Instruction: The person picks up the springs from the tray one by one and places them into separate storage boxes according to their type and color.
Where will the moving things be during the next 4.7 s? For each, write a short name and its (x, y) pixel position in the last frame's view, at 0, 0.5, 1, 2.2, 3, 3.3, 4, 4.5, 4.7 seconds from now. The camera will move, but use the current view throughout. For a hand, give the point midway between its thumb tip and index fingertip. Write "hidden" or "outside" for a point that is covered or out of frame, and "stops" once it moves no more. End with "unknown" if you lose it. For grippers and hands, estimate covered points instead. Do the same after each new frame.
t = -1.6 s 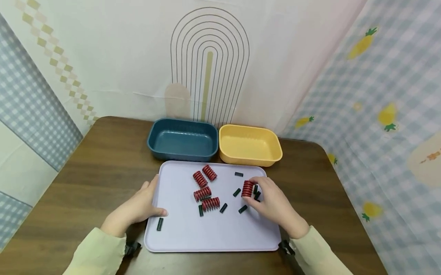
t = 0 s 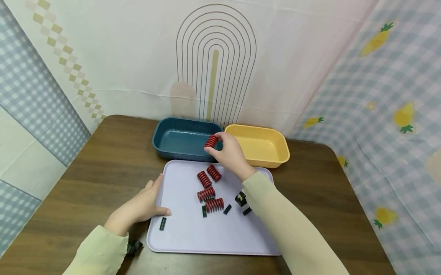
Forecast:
large red spring: (211, 142) (205, 144) (208, 147) (207, 151) stops
small dark green spring: (244, 175) (244, 175) (244, 175) (244, 175) (245, 175) (244, 175) (247, 172) (252, 168) (252, 168)
right hand: (211, 142) (205, 145) (206, 149) (248, 177) (245, 177) (246, 177) (249, 175) (254, 171) (254, 170)

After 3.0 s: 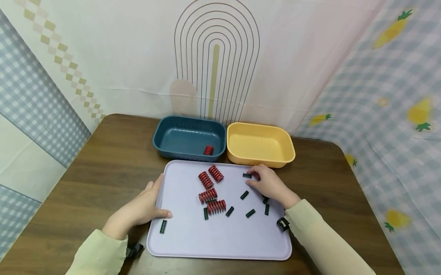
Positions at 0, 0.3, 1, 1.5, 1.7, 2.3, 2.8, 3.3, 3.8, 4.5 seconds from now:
small dark green spring: (247, 176) (247, 176) (250, 173) (255, 170) (255, 169) (255, 167) (254, 168) (255, 169) (254, 171) (259, 151)
right hand: (248, 177) (249, 178) (252, 176) (257, 172) (258, 171) (257, 169) (256, 170) (257, 172) (257, 173) (261, 154)

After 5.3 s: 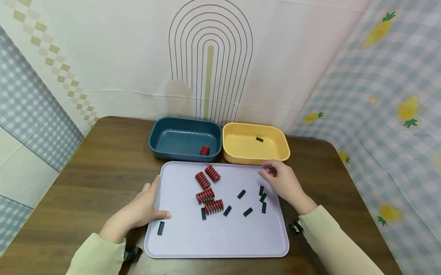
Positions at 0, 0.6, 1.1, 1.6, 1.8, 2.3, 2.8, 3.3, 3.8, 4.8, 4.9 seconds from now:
small dark green spring: (261, 190) (261, 190) (261, 190) (261, 189) (262, 189) (261, 186) (259, 180) stops
right hand: (262, 169) (260, 183) (260, 188) (259, 189) (258, 188) (258, 186) (256, 180) stops

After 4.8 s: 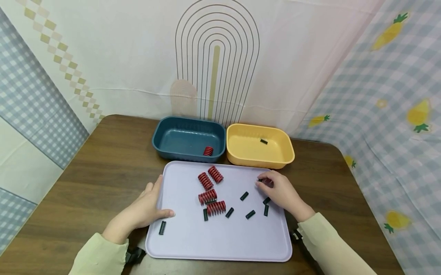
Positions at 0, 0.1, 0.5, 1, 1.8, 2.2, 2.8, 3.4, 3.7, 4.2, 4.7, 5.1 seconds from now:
small dark green spring: (261, 180) (261, 180) (269, 158) (268, 149) (268, 162) stops
small dark green spring: (267, 201) (267, 201) (267, 201) (267, 201) (267, 201) (267, 201) (267, 200) (267, 199) (266, 197) (267, 192) (269, 185) (270, 167)
right hand: (258, 182) (259, 180) (266, 160) (265, 149) (273, 161) (268, 185) (268, 197) (267, 198) (268, 197) (269, 193) (272, 186) (273, 169)

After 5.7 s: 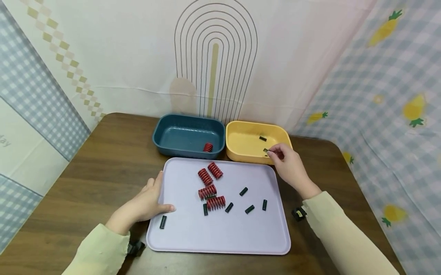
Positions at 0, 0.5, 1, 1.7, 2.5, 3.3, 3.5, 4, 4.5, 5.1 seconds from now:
small dark green spring: (267, 150) (264, 151) (262, 151) (262, 150) (279, 153) stops
right hand: (271, 153) (267, 152) (265, 153) (265, 152) (265, 151) (253, 178) (249, 185) (248, 190) (247, 192) (247, 194)

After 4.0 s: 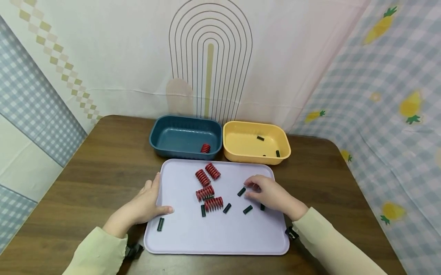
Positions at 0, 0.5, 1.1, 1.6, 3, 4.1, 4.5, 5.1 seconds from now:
small dark green spring: (241, 192) (241, 192) (240, 193) (241, 192) (240, 182) (264, 138) (263, 134) (261, 143)
right hand: (246, 190) (245, 192) (245, 194) (245, 194) (243, 183) (267, 140) (267, 136) (264, 143)

